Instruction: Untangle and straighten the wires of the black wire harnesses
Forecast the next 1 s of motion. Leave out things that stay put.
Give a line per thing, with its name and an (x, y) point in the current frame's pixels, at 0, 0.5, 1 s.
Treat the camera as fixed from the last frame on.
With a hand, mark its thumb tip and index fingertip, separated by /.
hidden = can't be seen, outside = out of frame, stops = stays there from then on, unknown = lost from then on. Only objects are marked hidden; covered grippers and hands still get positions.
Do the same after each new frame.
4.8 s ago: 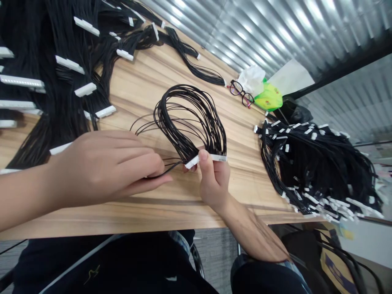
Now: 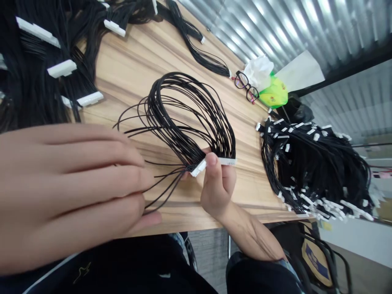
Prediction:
right hand: (208, 156)/(190, 175) (210, 157)/(188, 176) (201, 157)/(183, 181)

